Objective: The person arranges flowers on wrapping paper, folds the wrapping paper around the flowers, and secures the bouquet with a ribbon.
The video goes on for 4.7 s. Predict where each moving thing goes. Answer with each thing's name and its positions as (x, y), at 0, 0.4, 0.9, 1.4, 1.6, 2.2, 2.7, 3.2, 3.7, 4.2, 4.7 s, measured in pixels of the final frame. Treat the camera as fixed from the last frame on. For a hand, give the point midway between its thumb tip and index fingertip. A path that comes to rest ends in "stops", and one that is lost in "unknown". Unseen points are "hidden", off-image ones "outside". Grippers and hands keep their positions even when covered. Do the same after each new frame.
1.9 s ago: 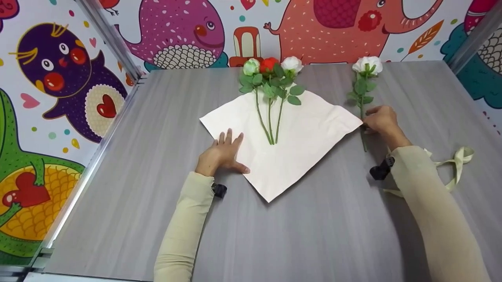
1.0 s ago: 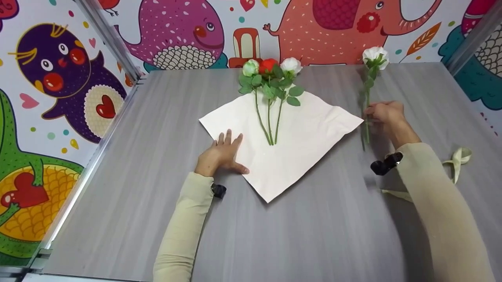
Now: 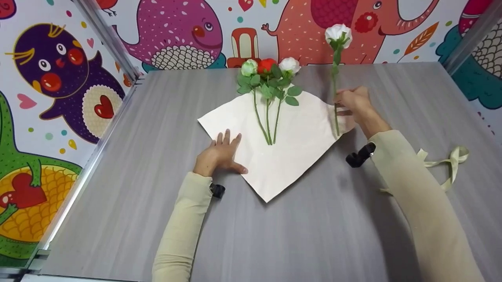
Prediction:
white rose with leafy stem: (336, 68) (317, 66) (296, 64) (278, 67) (274, 71) (267, 79) (265, 84) stops
right hand: (333, 100) (316, 99) (298, 98) (282, 103) (277, 105) (271, 110) (269, 114) (268, 116) (274, 114) (288, 117) (297, 140)

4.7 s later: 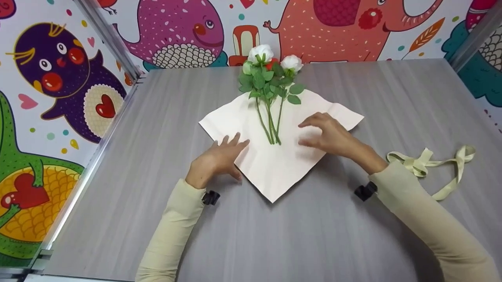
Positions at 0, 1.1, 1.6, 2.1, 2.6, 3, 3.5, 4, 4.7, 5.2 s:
pink and cream wrapping paper: (278, 137) (279, 135) (280, 127) (280, 121) (280, 122) (277, 122) stops
left hand: (244, 163) (250, 169) (260, 161) (247, 139) (246, 136) (243, 133) (228, 133) (220, 135) stops
right hand: (299, 139) (301, 162) (305, 139) (310, 124) (301, 119) (270, 125) (268, 132) (300, 132) (342, 134) (308, 129)

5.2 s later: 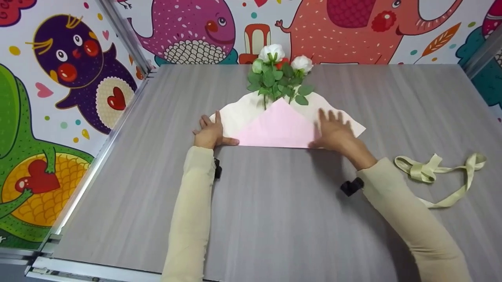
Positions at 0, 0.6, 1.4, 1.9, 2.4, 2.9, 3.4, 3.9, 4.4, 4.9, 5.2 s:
pink and cream wrapping paper: (283, 122) (283, 121) (283, 121) (284, 121) (286, 121) (292, 121) stops
left hand: (227, 130) (227, 129) (224, 129) (222, 119) (228, 95) (249, 96) (275, 125) (274, 147) (265, 132) stops
right hand: (315, 129) (278, 129) unknown

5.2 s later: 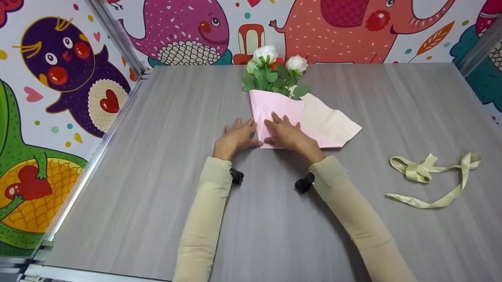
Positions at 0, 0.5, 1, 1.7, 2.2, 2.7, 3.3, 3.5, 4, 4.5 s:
left hand: (259, 136) (258, 128) (259, 118) (256, 115) (256, 113) (255, 112) (258, 122) (258, 129) (265, 149) (275, 150)

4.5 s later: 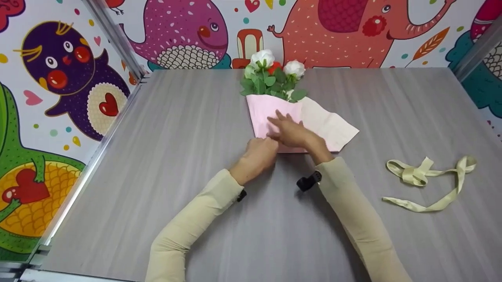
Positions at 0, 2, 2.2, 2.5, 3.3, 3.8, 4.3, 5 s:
pink and cream wrapping paper: (286, 124) (284, 120) (283, 120) (275, 119) (269, 119) stops
left hand: (273, 154) (292, 140) (286, 135) (290, 145) (251, 127) (274, 137) (274, 140) (275, 141)
right hand: (268, 129) (314, 122) unknown

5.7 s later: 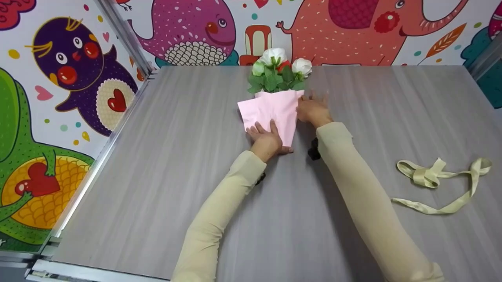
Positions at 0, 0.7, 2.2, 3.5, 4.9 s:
right hand: (298, 107) (299, 104) (293, 111) (332, 120) (442, 164)

